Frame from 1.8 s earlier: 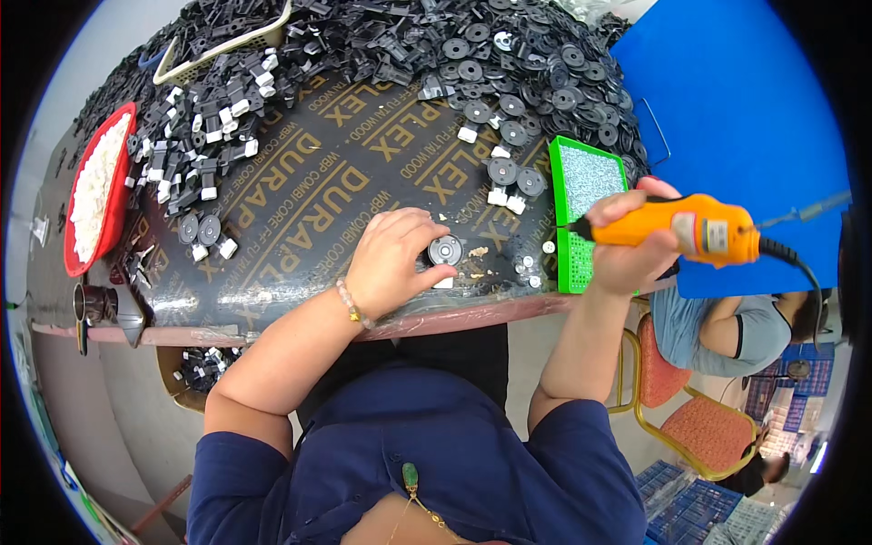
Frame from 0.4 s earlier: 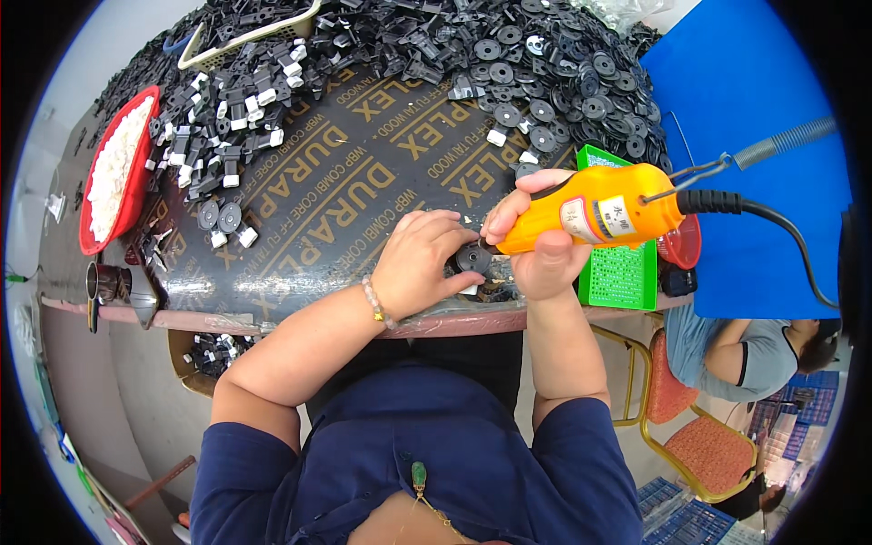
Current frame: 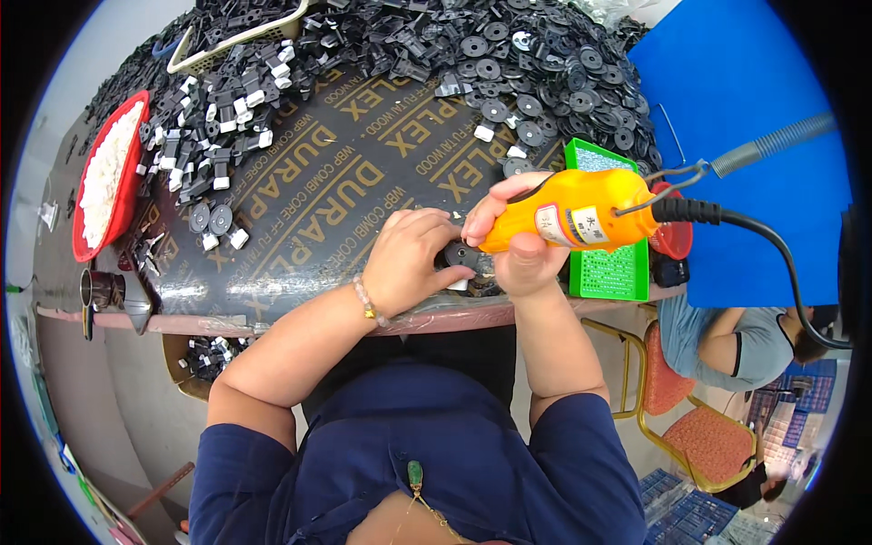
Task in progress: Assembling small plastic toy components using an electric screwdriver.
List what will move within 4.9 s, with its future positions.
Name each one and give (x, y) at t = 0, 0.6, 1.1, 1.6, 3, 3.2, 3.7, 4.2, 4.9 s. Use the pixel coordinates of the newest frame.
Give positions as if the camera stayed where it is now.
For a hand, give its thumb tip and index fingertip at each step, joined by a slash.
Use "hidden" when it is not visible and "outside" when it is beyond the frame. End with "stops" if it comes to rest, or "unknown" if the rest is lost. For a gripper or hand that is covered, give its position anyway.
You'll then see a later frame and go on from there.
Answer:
orange electric screwdriver: (570, 214) (675, 210) (675, 213) (656, 278) (676, 283) (687, 297) (684, 217) (687, 231) (672, 268)
black disc assembly with white tab: (461, 258) (460, 254) (459, 252) (459, 253) (240, 228) stops
black disc assembly with white tab: (493, 113) (493, 113) (493, 113) (493, 113) (493, 113) (476, 143) (430, 225) (437, 252) (444, 256)
right hand: (528, 247)/(501, 182) (667, 204)/(652, 182) (666, 209)/(653, 185) (656, 324)/(612, 220) (682, 311)/(665, 230) (687, 321)/(676, 242) (678, 218)/(666, 191) (676, 226)/(667, 201) (671, 309)/(639, 209)

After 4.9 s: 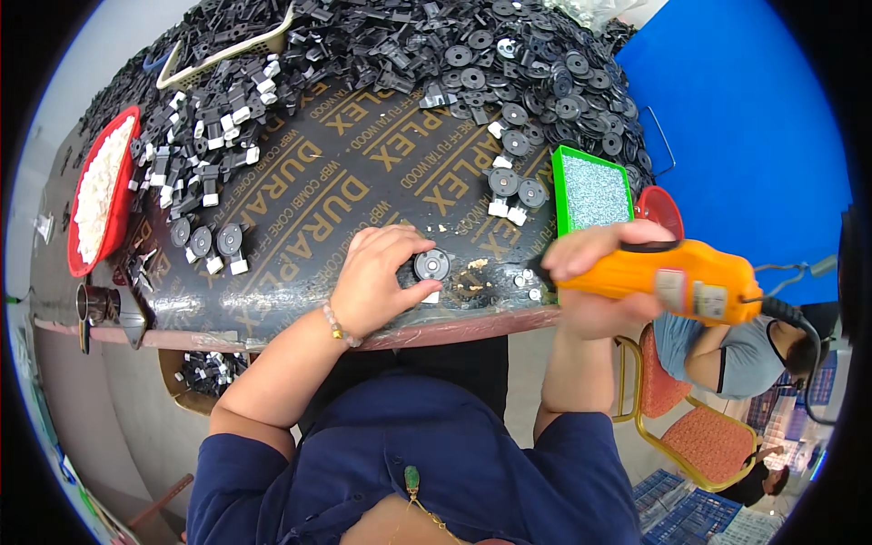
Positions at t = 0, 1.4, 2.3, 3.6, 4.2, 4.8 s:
orange electric screwdriver: (659, 278) (680, 245) (586, 248) (689, 251) (697, 262) (567, 259)
right hand: (658, 321)/(625, 218) (676, 239)/(665, 214) (561, 285)/(520, 193) (683, 241)/(673, 219) (695, 259)/(683, 226) (534, 301)/(501, 223)

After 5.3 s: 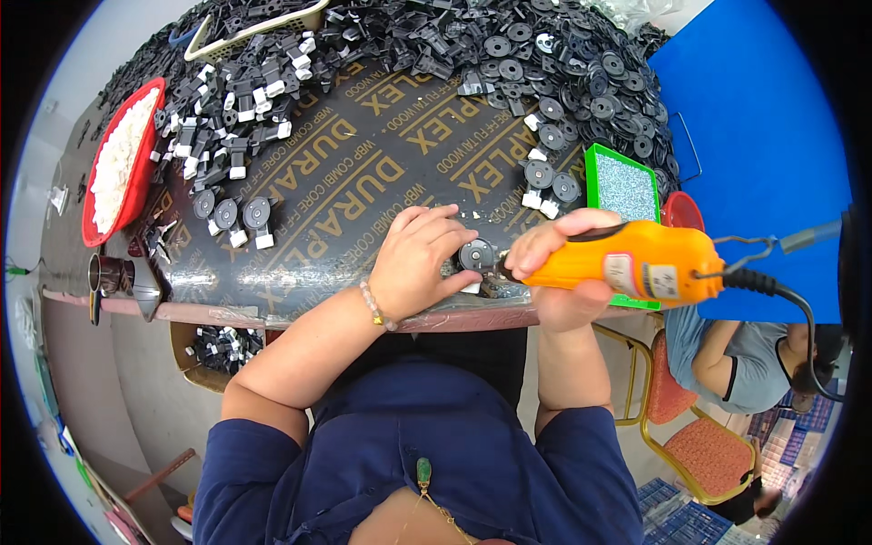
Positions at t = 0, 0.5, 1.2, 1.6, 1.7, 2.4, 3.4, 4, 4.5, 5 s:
orange electric screwdriver: (624, 262) (631, 276) (614, 257) (587, 253) (599, 251) (694, 299) (704, 248) (724, 277) (595, 207) (580, 197)
black disc assembly with white tab: (476, 259) (476, 257) (476, 259) (478, 258) (476, 259) (266, 221) stops
black disc assembly with white tab: (538, 177) (538, 177) (538, 177) (538, 177) (538, 177) (538, 177) (447, 244) (450, 249) (454, 251) (459, 250)
left hand: (469, 277)/(476, 237) (472, 273)/(470, 266) (473, 281)/(478, 238) (476, 277)/(479, 240) (471, 276)/(473, 239) (473, 197)/(477, 144) (448, 264)/(456, 224) (451, 267)/(450, 227) (458, 271)/(456, 229) (461, 275)/(460, 232)
right hand: (607, 298)/(562, 219) (636, 334)/(582, 226) (607, 292)/(562, 214) (547, 286)/(525, 220) (577, 293)/(540, 215) (698, 331)/(673, 246) (698, 244)/(687, 215) (722, 285)/(706, 224) (571, 245)/(529, 171) (538, 233)/(511, 172)

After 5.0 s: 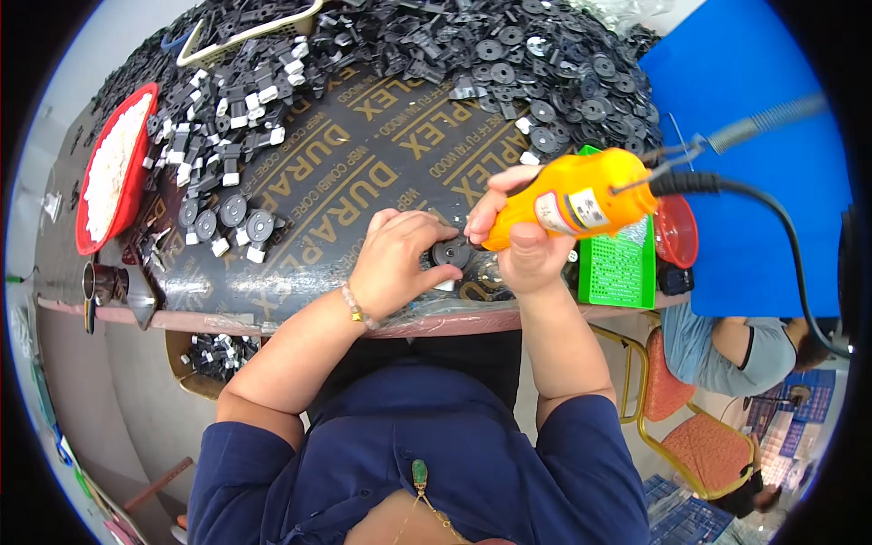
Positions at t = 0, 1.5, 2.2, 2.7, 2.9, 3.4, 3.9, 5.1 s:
orange electric screwdriver: (570, 200) (636, 251) (571, 212) (696, 255) (694, 259) (699, 302) (588, 261) (643, 281)
black disc assembly with white tab: (451, 255) (457, 261) (461, 261) (459, 260) (459, 260) (460, 260) (459, 260) (427, 264)
left hand: (453, 280)/(451, 237) (457, 282)/(451, 240) (460, 282)/(455, 241) (460, 278)/(451, 239) (457, 278)/(451, 240) (459, 279)/(459, 236) (457, 280)/(461, 240) (429, 272)/(423, 235)
right hand: (528, 237)/(500, 177) (631, 288)/(578, 197) (530, 248)/(503, 183) (690, 245)/(682, 222) (688, 251)/(681, 227) (697, 333)/(676, 238) (558, 301)/(524, 218) (656, 335)/(596, 223)

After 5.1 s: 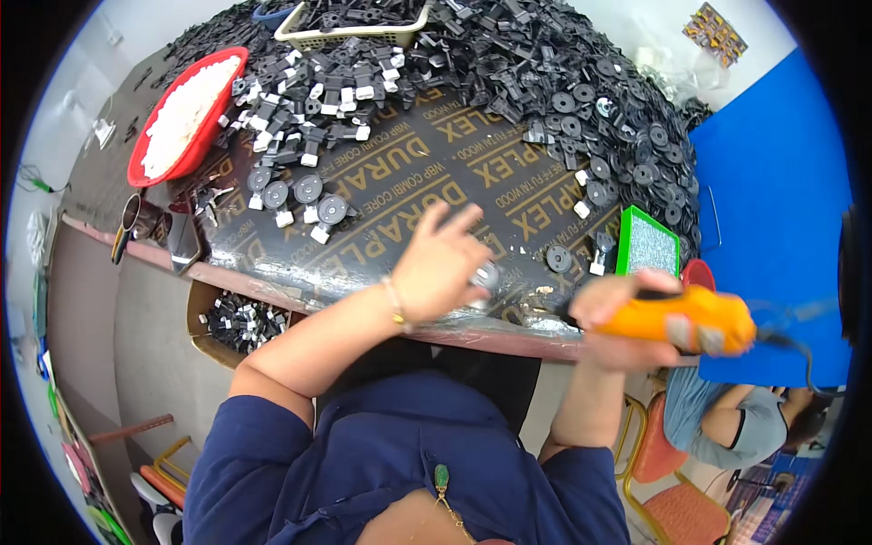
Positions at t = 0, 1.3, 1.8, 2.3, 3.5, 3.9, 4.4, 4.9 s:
orange electric screwdriver: (670, 319) (724, 389) (738, 373) (723, 314) (631, 256) (664, 267) (713, 286) (714, 288)
black disc assembly with white tab: (482, 278) (344, 177) stops
black plastic disc: (557, 259) (535, 185) (529, 173) (522, 160) stops
black disc assembly with white tab: (597, 195) (597, 195) (586, 196) (518, 268) (507, 277) (511, 280) stops
left hand: (479, 287)/(482, 252) (529, 194)/(540, 173) (576, 203)/(583, 190) (501, 281)/(520, 254) (508, 294)/(516, 263) (506, 295)/(514, 263) (511, 295)/(519, 253) (510, 296)/(518, 252)
right hand: (674, 366)/(640, 266) (717, 422)/(721, 355) (734, 400)/(733, 333) (719, 325)/(710, 286) (627, 283)/(590, 225) (672, 306)/(625, 222) (713, 287)/(703, 259) (718, 289)/(705, 260)

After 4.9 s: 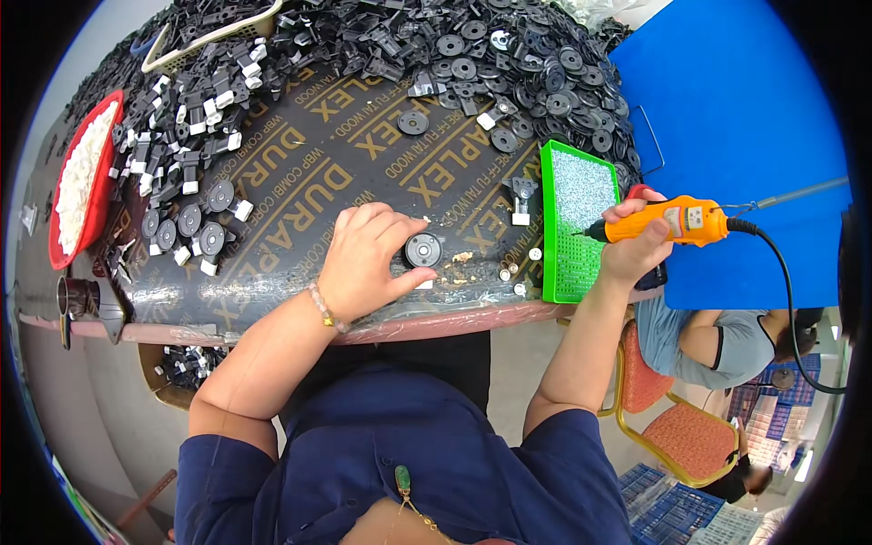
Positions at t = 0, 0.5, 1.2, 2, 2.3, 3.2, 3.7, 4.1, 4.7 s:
orange electric screwdriver: (665, 222) (670, 277) (696, 266) (700, 277) (691, 314) (607, 282) (544, 210) (541, 211) (516, 209)
left hand: (425, 276)/(423, 226) (439, 278)/(439, 236) (584, 205)/(582, 200) (574, 211)/(573, 207) (517, 261)/(516, 265) (400, 286)/(403, 279) (425, 306)/(422, 296) stops
right hand: (670, 224)/(649, 191) (682, 337)/(654, 219) (701, 288)/(679, 222) (711, 306)/(687, 227) (705, 376)/(695, 267) (635, 356)/(577, 223) (545, 251)/(482, 171) (541, 253)/(479, 170) (484, 248)/(451, 183)

